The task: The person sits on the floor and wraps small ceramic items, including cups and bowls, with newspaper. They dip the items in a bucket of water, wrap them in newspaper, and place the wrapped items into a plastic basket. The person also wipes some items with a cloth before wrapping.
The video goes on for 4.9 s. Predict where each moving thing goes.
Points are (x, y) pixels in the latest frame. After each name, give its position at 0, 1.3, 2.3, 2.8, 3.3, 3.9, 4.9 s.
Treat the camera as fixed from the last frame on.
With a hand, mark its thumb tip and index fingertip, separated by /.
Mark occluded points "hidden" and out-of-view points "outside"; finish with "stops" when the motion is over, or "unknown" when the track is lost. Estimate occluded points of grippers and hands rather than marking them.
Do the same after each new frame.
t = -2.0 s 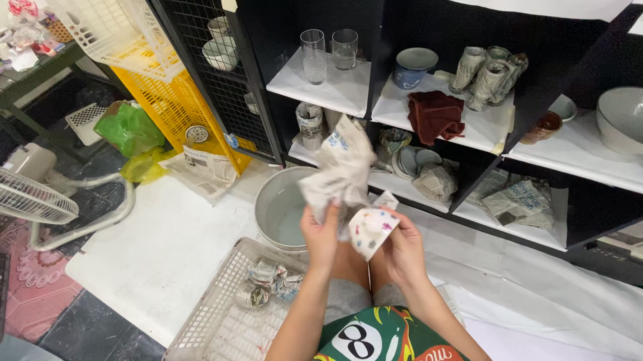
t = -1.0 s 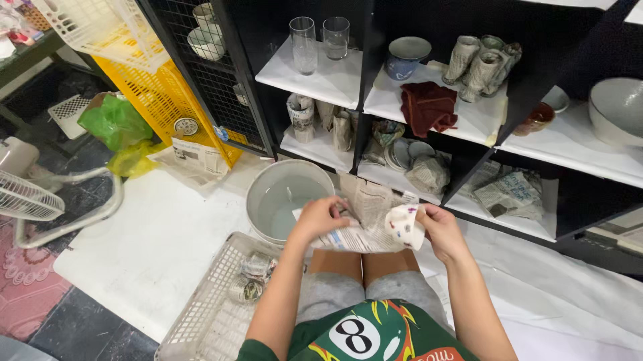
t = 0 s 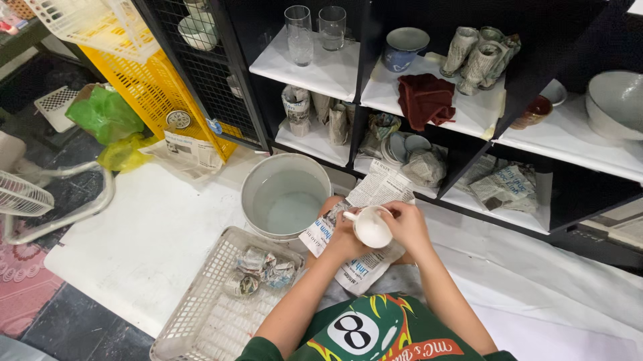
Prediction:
newspaper sheet with blue headline: (370, 216) (366, 219) (350, 222) (358, 226) (354, 217) stops
left hand: (379, 246)/(377, 218) (342, 225)/(342, 220) (350, 234)/(348, 228) (350, 224)/(347, 222) (350, 223)/(348, 220) (353, 230)/(348, 228) (358, 241)/(355, 231)
right hand: (382, 214)/(384, 210) (367, 216)/(358, 208) (361, 257)/(357, 234) (385, 279)/(363, 226) (371, 241)/(363, 237) (362, 226)/(356, 215) (375, 236)/(374, 231)

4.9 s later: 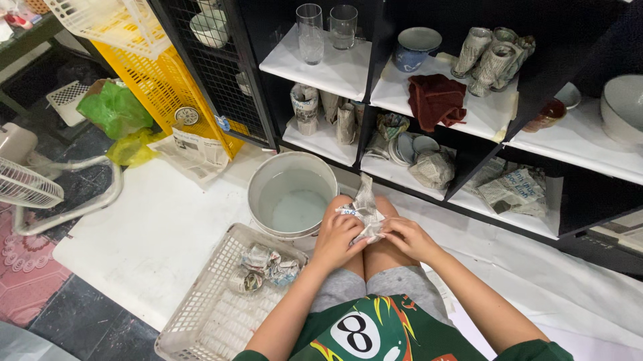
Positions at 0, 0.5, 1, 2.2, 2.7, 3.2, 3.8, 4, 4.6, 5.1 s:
left hand: (368, 242)/(364, 231) (372, 242)/(363, 238) (370, 236)/(364, 226) (367, 230)/(365, 223) (368, 235)/(367, 218) (360, 251)/(356, 232) (365, 240)/(360, 233) (365, 241)/(360, 234) stops
right hand: (384, 237)/(383, 232) (387, 225)/(388, 210) (393, 222)/(390, 227) (375, 242)/(377, 226) (379, 241)/(377, 226) (379, 238)/(374, 230) (376, 242)/(374, 234) (376, 243)/(373, 238) (375, 244)/(373, 234) (375, 247)/(375, 231)

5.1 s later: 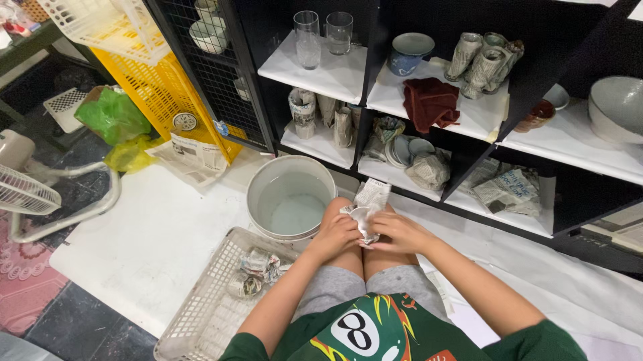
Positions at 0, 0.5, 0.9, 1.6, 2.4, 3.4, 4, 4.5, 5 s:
left hand: (359, 244)/(362, 238) (358, 245)/(360, 238) (359, 245)/(359, 237) (330, 205)/(330, 201) (359, 221)/(359, 216) (350, 218)/(350, 204) (352, 222)/(353, 211) (357, 213)/(355, 213) (348, 184)/(360, 201)
right hand: (372, 248)/(372, 232) (380, 207)/(376, 208) (375, 223)/(368, 216) (378, 222)/(367, 219) (377, 221)/(367, 221) (361, 216)/(360, 211) (364, 209)/(365, 204) (370, 198)/(366, 211) (380, 191)/(373, 202)

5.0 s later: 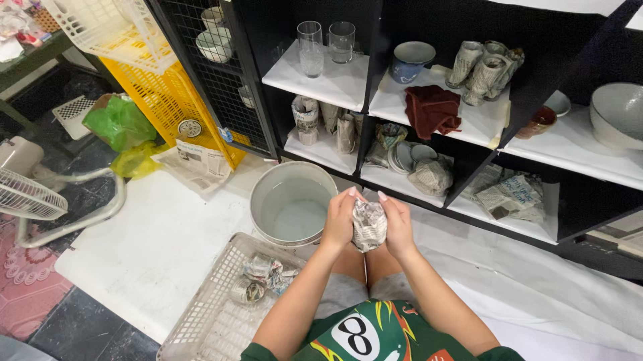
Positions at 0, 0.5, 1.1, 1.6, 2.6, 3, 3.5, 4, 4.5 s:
newspaper sheet with blue headline: (369, 225) (372, 218) (374, 230) (372, 235) (381, 239) (383, 236) (382, 249) stops
left hand: (351, 190)/(364, 206) (354, 195)/(357, 205) (362, 208)/(367, 198) (367, 217)/(357, 220) (374, 245)/(372, 238) (377, 228)/(363, 234) (370, 263)/(365, 250) (371, 253)/(364, 248) (375, 263)/(365, 260)
right hand: (384, 197)/(376, 208) (392, 196)/(377, 195) (391, 204)/(380, 222) (386, 215)/(376, 222) (393, 233)/(400, 244) (387, 239)/(397, 246) (390, 245)/(400, 254) (395, 242)/(393, 247) (390, 258)/(394, 248)

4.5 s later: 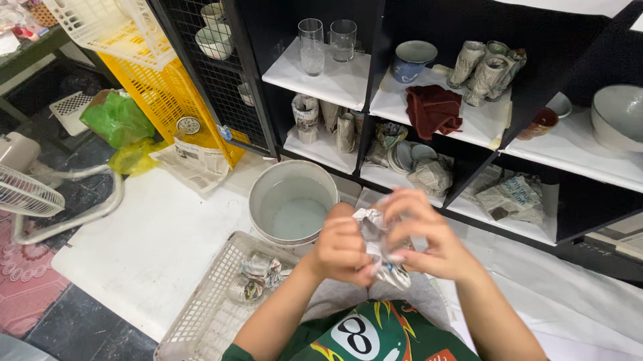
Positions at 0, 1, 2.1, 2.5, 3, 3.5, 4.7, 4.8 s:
newspaper sheet with blue headline: (381, 249) (358, 233) (288, 218) (279, 248) (266, 307) (269, 295) stops
left hand: (375, 263)/(365, 260) (364, 255)/(342, 259) (274, 219)/(264, 203) (261, 245)/(259, 239) (241, 307)/(236, 307) (255, 298)/(254, 303) (324, 189)/(324, 182) (358, 187)/(362, 184)
right hand: (391, 258)/(395, 248) (347, 221)/(333, 201) (292, 212)/(288, 197) (284, 235)/(279, 227) (273, 258)/(272, 245) (353, 205)/(349, 201) (436, 201)/(433, 196) (431, 196)/(428, 191)

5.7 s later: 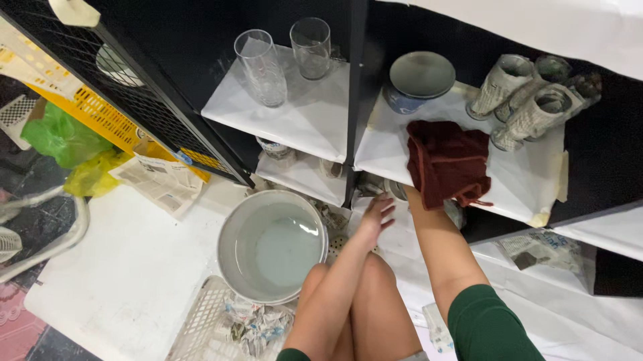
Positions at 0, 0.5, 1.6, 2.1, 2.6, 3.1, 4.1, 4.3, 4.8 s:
cup wrapped in colorful newspaper: hidden hidden (321, 263) (256, 310) outside (205, 360) (217, 354) stops
left hand: (384, 201)/(386, 194) (394, 198)/(388, 187) (299, 252)/(313, 243) (252, 307)/(250, 293) outside (203, 360)/outside (302, 239)/(305, 229) (344, 230)/(348, 222) (360, 211)/(358, 204)
right hand: (402, 147)/(409, 142) (409, 152)/(413, 146) (316, 299)/(321, 237) (256, 346)/(235, 299) (285, 276)/(276, 259) (417, 228)/(417, 221) (373, 183)/(373, 183) (373, 180)/(371, 175) (380, 178)/(376, 175)

